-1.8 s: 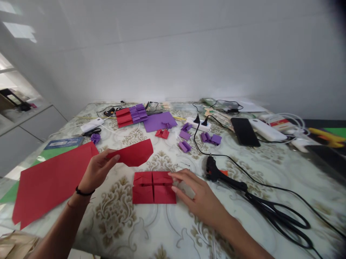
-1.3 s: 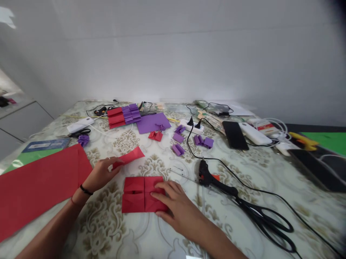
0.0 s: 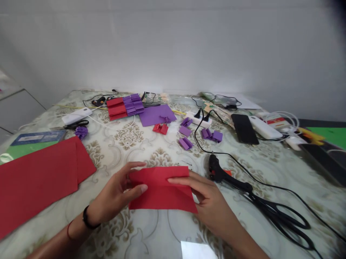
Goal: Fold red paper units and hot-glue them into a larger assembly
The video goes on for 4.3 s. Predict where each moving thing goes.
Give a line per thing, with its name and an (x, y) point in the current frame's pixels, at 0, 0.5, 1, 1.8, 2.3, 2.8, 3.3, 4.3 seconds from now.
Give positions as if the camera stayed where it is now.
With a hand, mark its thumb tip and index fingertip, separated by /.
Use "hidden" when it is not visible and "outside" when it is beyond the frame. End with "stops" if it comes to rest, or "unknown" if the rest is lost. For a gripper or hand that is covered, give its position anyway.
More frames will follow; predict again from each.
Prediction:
small red paper sheet: (161, 189) (158, 190) (156, 198) (160, 187) (164, 184) (161, 174) (164, 184) (159, 184)
left hand: (146, 185)/(145, 169) (144, 182)/(136, 191) (142, 179)/(141, 179) (149, 201)/(159, 186) (150, 198)/(153, 191) (146, 186)/(132, 180) (152, 192)/(145, 185) (155, 192)/(153, 199)
right hand: (172, 193)/(166, 182) (170, 207)/(165, 187) (169, 209)/(164, 201) (175, 212)/(170, 196) (176, 191)/(173, 190) (176, 184)/(175, 191) (170, 188)/(174, 173) (173, 182)/(172, 200)

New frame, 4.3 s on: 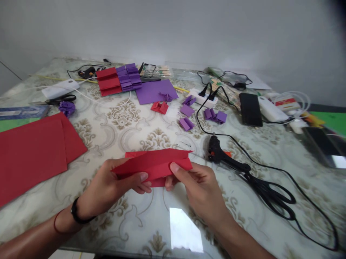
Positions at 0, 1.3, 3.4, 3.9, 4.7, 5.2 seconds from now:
small red paper sheet: (155, 164) (154, 162) (138, 191) (138, 196) (140, 191) (139, 178)
left hand: (151, 172)/(148, 179) (152, 171)/(150, 181) (150, 179)/(138, 191) (152, 181)/(148, 185) (150, 170)/(145, 177) (150, 170)/(141, 172)
right hand: (172, 162)/(169, 180) (177, 159)/(172, 178) (152, 178)/(158, 192) (153, 175)/(160, 192) (148, 183)/(157, 201) (145, 186)/(166, 202)

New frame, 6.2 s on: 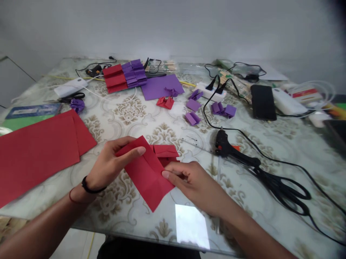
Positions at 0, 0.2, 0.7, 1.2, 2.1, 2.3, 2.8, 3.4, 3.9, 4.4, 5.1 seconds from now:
small red paper sheet: (146, 172) (155, 178) (156, 190) (153, 188) (159, 191) (153, 189) (156, 191) (167, 187) (160, 180) (153, 161) (161, 159)
left hand: (146, 148)/(142, 152) (148, 164)/(144, 167) (155, 176)/(157, 181) (154, 171)/(147, 185) (158, 175)/(159, 179) (154, 170)/(153, 176) (153, 174)/(154, 178) (140, 164)/(136, 168) (153, 172)/(158, 161) (148, 158)/(145, 158) (147, 155)/(147, 153)
right hand: (162, 171)/(167, 186) (169, 170)/(167, 178) (162, 176)/(158, 180) (175, 172)/(176, 180) (166, 178)/(163, 181) (177, 177)/(175, 181) (166, 174)/(164, 179) (179, 168)/(181, 174) (179, 159)/(170, 150) (162, 169)/(167, 173) (176, 157)/(175, 159)

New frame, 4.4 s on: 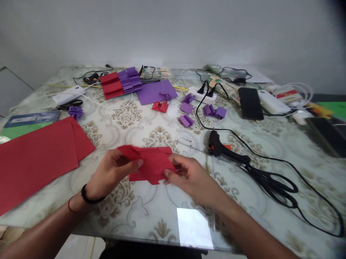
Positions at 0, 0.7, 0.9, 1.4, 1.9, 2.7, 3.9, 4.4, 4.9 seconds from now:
small red paper sheet: (150, 163) (157, 161) (159, 165) (157, 161) (150, 167) (154, 191) (148, 175) (141, 162) (137, 156)
left hand: (145, 161)/(142, 160) (144, 157)/(144, 156) (141, 159)/(145, 152) (143, 160)/(146, 161) (146, 160)/(139, 143) (153, 167)/(144, 178) (149, 162)/(148, 166) (148, 160)/(146, 166) (150, 162)/(141, 174)
right hand: (159, 170)/(164, 174) (171, 158)/(171, 161) (175, 158)/(173, 160) (175, 158)/(173, 158) (155, 177)/(156, 173) (150, 177)/(164, 189) (151, 183)/(170, 189) (149, 181)/(154, 187) (153, 177)/(155, 183)

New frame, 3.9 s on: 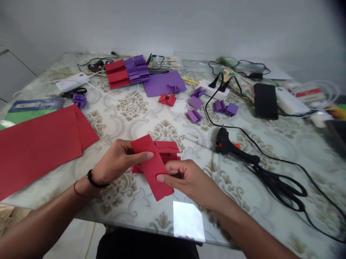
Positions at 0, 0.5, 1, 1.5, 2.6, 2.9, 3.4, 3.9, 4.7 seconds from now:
small red paper sheet: (152, 167) (146, 154) (143, 147) (144, 146) (164, 163) (164, 161) (163, 166) (160, 174) (158, 182)
left hand: (155, 154)/(153, 158) (154, 152)/(151, 158) (156, 154)/(146, 166) (158, 162)/(153, 169) (168, 175)/(155, 187) (167, 177)/(157, 188) (165, 172)/(149, 185) (165, 172)/(146, 186) (166, 171)/(147, 184)
right hand: (156, 176)/(175, 183) (154, 174)/(158, 180) (159, 170)/(160, 176) (156, 172)/(158, 179) (163, 160)/(173, 175) (164, 159)/(170, 172) (165, 157)/(169, 170) (166, 156)/(173, 170) (166, 157)/(175, 177)

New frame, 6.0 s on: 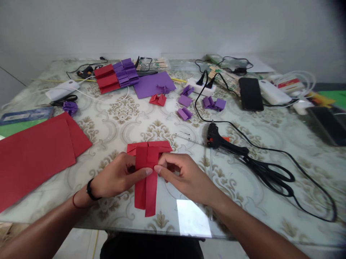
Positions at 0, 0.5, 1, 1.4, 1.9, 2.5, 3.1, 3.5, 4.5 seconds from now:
small red paper sheet: (146, 179) (145, 168) (145, 160) (143, 152) (145, 153) (150, 160) (147, 170) (143, 176) (147, 185)
left hand: (152, 169)/(132, 179) (150, 164)/(141, 176) (151, 168)/(142, 179) (151, 166)/(150, 174) (151, 168)/(147, 177) (157, 169)/(147, 182) (152, 166)/(132, 180) (154, 164)/(149, 181) (153, 166)/(146, 175)
right hand: (153, 167)/(164, 178) (151, 171)/(165, 182) (152, 168)/(167, 180) (148, 169)/(163, 183) (149, 171)/(162, 174) (153, 166)/(161, 175) (154, 164)/(162, 170) (152, 163)/(162, 171) (152, 166)/(158, 170)

